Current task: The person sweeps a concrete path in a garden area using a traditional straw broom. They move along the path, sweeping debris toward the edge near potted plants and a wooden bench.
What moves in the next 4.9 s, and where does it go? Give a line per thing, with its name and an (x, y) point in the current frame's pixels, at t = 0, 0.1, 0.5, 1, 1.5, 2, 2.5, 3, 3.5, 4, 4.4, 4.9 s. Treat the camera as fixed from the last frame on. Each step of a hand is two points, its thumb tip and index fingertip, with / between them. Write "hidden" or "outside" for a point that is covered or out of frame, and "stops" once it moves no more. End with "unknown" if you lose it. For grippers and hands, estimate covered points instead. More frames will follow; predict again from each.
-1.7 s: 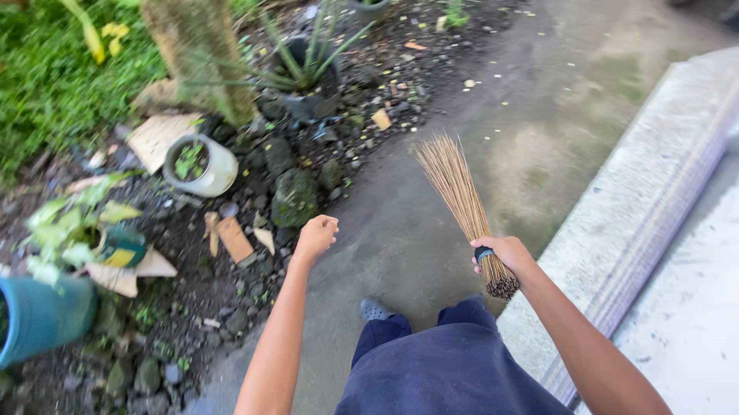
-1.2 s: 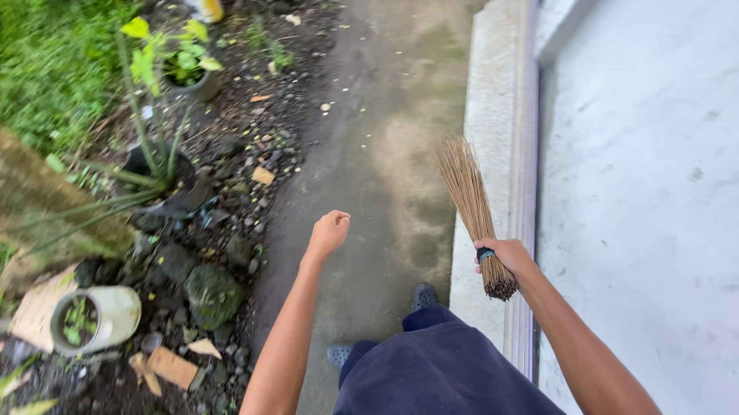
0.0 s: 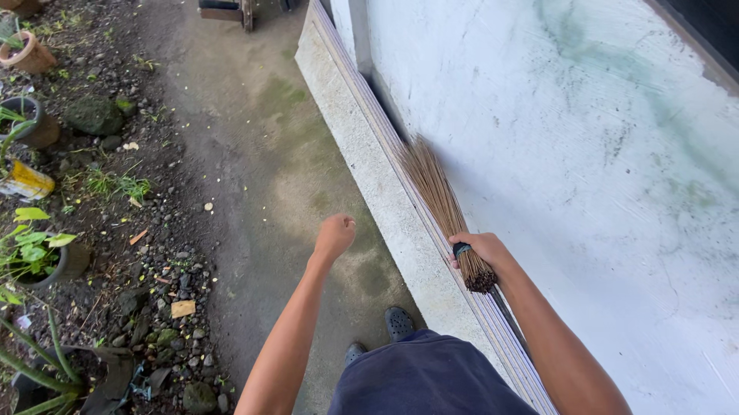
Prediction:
straw broom: (447, 216) (451, 215) (460, 218) (468, 218) (476, 222) (482, 228) (477, 244) (429, 306) outside outside outside (245, 308)
left hand: (351, 223)/(351, 222) (355, 222)/(355, 222) (372, 220)/(372, 220) (385, 219)/(386, 217) (399, 221)/(399, 220) (404, 224)/(403, 223) (386, 241)/(385, 239) (317, 381)/(321, 376) outside outside outside outside
right hand: (452, 237)/(453, 248) (456, 239)/(456, 248) (467, 241)/(466, 250) (477, 242)/(475, 253) (486, 245)/(484, 255) (491, 253)/(490, 263) (487, 263)/(488, 273) (448, 326)/(450, 327) outside outside (289, 413)/(301, 404) (275, 307)/(286, 307)

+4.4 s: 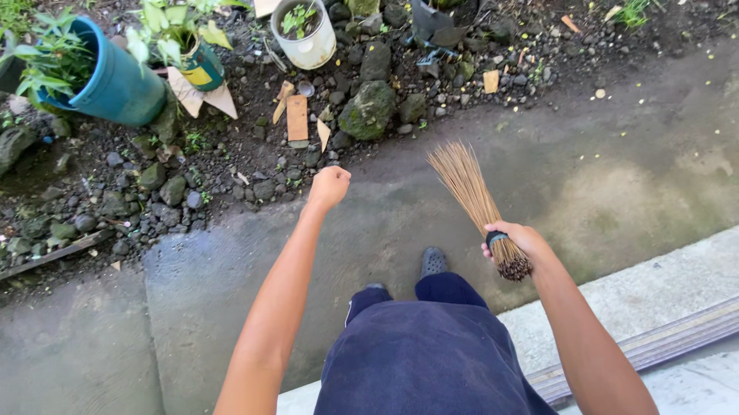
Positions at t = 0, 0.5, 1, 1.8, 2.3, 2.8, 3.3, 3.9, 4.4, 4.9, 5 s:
straw broom: (479, 209) (575, 172) (455, 120) (683, 181) (625, 54) (716, 141) (702, 32) (669, 50) outside (713, 52) (718, 24)
left hand: (345, 175)/(347, 175) (381, 129)/(385, 130) (394, 62)/(397, 67) (509, 7)/(510, 16) (625, 4)/(620, 12) outside/(601, 6) outside outside outside outside outside
right hand: (489, 226)/(488, 235) (579, 205)/(572, 215) (458, 153)/(458, 153) (642, 189)/(640, 201) (659, 124)/(640, 106) (677, 147)/(676, 156) outside/(725, 86) (656, 80)/(652, 80) outside (703, 72)/(692, 82) (736, 55)/(717, 61)

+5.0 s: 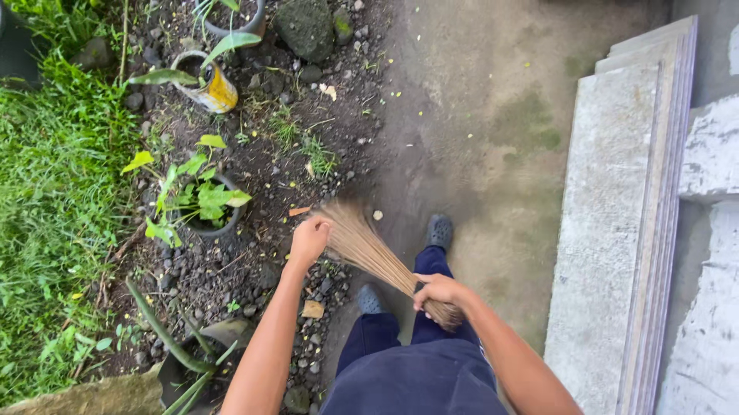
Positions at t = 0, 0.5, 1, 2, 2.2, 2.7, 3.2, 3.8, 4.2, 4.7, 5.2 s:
straw broom: (382, 263) (576, 161) (443, 183) (494, 107) (571, 84) (395, 57) (599, 0) outside outside outside (393, 10)
left hand: (323, 224)/(329, 223) (347, 173)/(353, 172) (376, 151)/(378, 152) (371, 100)/(374, 101) (356, 77)/(361, 80) (344, 30)/(345, 34) (335, 14)/(341, 19) outside (347, 8)/(350, 14) (348, 56)/(351, 59) (397, 130)/(396, 132)
right hand: (423, 303)/(417, 273) (568, 209)/(566, 205) (513, 225)/(486, 204) (559, 163)/(544, 144) (558, 124)/(558, 127) (447, 89)/(436, 83) (570, 31)/(577, 39) outside outside outside outside

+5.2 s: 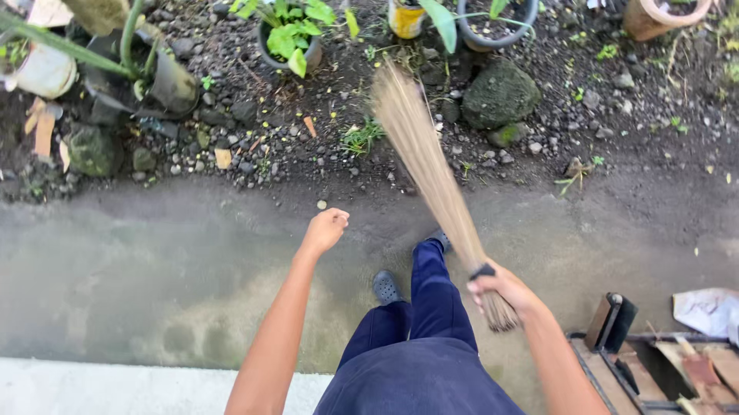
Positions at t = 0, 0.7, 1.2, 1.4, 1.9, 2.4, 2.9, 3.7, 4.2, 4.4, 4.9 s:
straw broom: (443, 196) (369, 234) (359, 204) (345, 134) (339, 216) (312, 254) (266, 180) (198, 188) (128, 297) (109, 225) (80, 281)
left hand: (342, 218)/(345, 217) (281, 286)/(285, 281) (269, 307)/(273, 301) (274, 308)/(278, 304) (275, 283)/(278, 278) (264, 298)/(268, 294) (232, 317)/(238, 313) (149, 386)/(158, 379) (108, 364)/(117, 360) (84, 351)/(94, 346) (38, 321)/(49, 318)
right hand: (471, 283)/(470, 267) (395, 294)/(396, 290) (395, 235)/(399, 235) (377, 221)/(379, 217) (363, 226)/(377, 232) (344, 260)/(356, 264) (290, 216)/(299, 221) (215, 223)/(225, 224) (146, 289)/(158, 292) (125, 223)/(139, 227) (95, 279)/(111, 281)

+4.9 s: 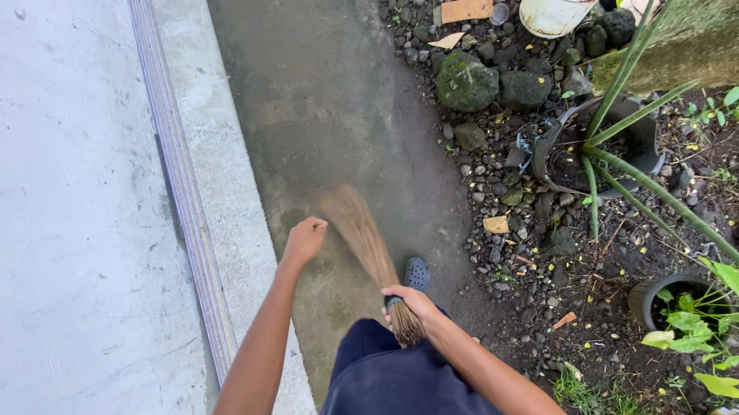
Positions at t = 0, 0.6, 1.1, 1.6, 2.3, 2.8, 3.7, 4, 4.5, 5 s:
straw broom: (376, 261) (433, 198) (450, 168) (290, 136) (272, 44) outside outside outside outside outside
left hand: (321, 225)/(324, 223) (315, 180)/(317, 180) (260, 131)/(264, 134) (222, 119)/(227, 121) (218, 63)/(224, 66) (224, 10)/(229, 15) outside outside outside outside
right hand: (388, 288)/(388, 300) (407, 232)/(404, 237) (418, 180)/(417, 187) (305, 154)/(305, 168) (271, 75)/(274, 87) outside outside outside outside outside

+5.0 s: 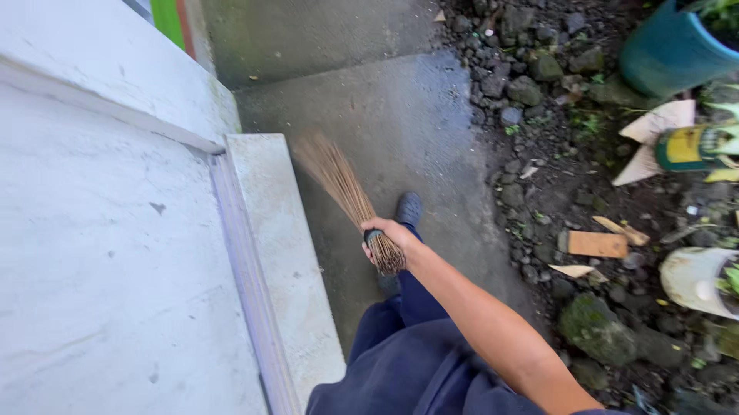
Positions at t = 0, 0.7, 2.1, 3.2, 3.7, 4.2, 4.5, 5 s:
straw broom: (353, 202) (464, 98) (320, 17) outside outside outside outside outside
left hand: (273, 211)/(278, 204) (230, 80)/(232, 69) outside outside outside outside outside outside
right hand: (365, 221)/(368, 233) (428, 131)/(425, 141) (318, 27)/(314, 42) outside outside outside outside outside

